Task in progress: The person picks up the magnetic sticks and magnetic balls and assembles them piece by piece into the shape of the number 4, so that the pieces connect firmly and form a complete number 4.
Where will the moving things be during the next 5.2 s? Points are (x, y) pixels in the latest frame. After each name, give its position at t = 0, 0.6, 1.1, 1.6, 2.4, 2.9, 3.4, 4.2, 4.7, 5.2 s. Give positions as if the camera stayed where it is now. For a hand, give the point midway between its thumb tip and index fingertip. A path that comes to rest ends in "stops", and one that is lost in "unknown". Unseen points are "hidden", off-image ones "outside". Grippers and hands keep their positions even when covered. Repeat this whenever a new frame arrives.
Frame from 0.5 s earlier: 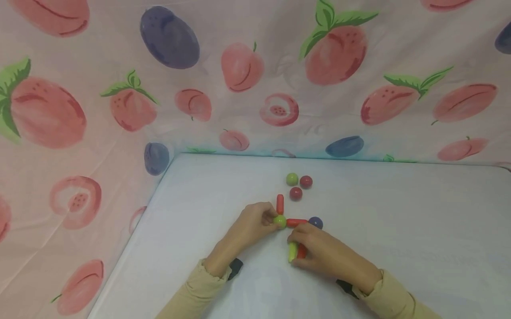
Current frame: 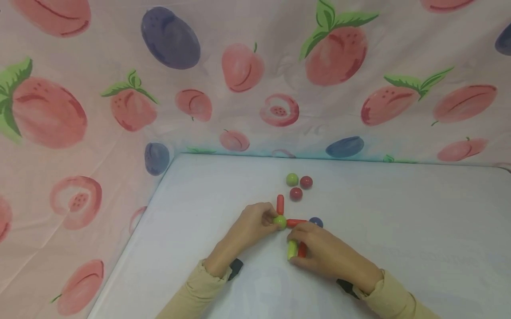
yellow-green magnetic stick: (292, 250) (295, 242) (297, 236) (302, 227) (311, 211) (316, 209) stops
right hand: (291, 252) (293, 242) (295, 237) (300, 229) (310, 214) (315, 211) (317, 210) (314, 207) stops

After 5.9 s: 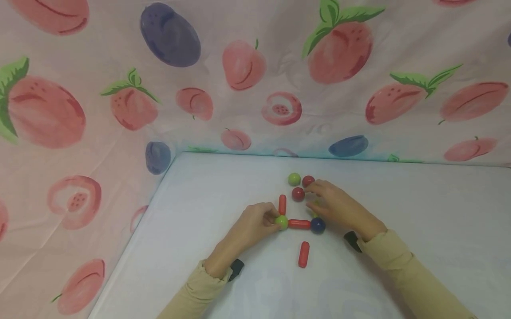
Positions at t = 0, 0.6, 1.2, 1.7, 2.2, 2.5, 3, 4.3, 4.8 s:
red magnetic ball: (298, 194) (298, 194) (297, 196) (297, 196) (297, 195) (297, 195) (291, 188) (284, 189) (284, 190)
right hand: (306, 201) (300, 198) (297, 198) (296, 198) (295, 197) (295, 197) (290, 192) (283, 191) (285, 191)

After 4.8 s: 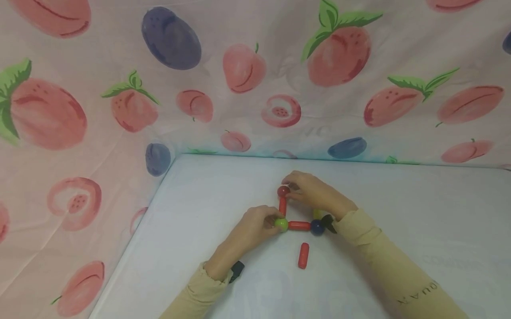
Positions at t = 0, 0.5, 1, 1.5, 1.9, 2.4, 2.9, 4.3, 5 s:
red magnetic ball: hidden hidden (308, 184) (308, 184) (308, 184) (312, 186) (312, 187) (316, 194) (313, 194)
left hand: (286, 224) (286, 224) (286, 223) (288, 220) (298, 219) (308, 223) (315, 227) stops
right hand: (285, 192) (293, 190) (304, 186) (305, 189) (305, 188) (309, 188) (310, 187) (314, 195) (311, 195)

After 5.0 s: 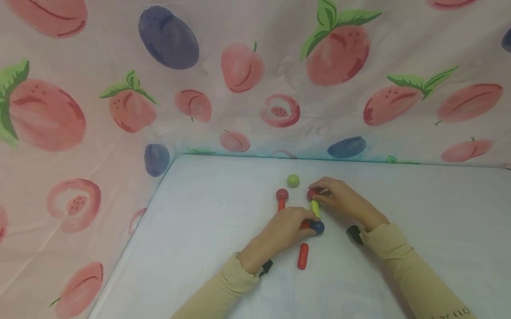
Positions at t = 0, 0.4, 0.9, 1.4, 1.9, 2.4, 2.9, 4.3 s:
right hand: (311, 195) (310, 194) (313, 197) (316, 205) (317, 223) (313, 242) (306, 254) (303, 257)

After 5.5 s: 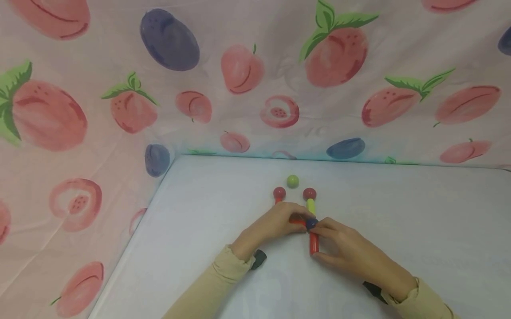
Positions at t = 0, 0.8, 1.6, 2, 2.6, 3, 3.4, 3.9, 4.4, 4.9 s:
right hand: (314, 245) (315, 243) (315, 215) (311, 206) (304, 193) (300, 188) (294, 186) (292, 186) (295, 184) (297, 183)

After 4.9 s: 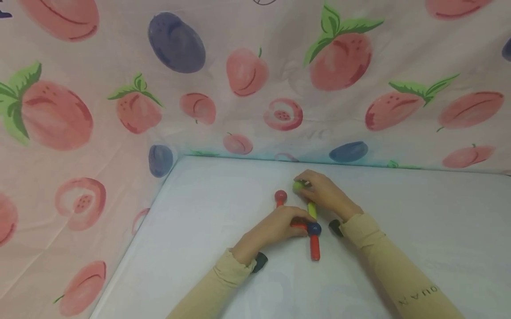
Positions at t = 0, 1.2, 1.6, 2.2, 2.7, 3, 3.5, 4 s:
green magnetic ball: (299, 187) (312, 199) (316, 211) (320, 234) (320, 248) (321, 257) (320, 267) (320, 269)
right hand: (299, 186) (312, 202) (315, 214) (318, 239) (317, 252) (318, 262) (318, 272) (317, 273)

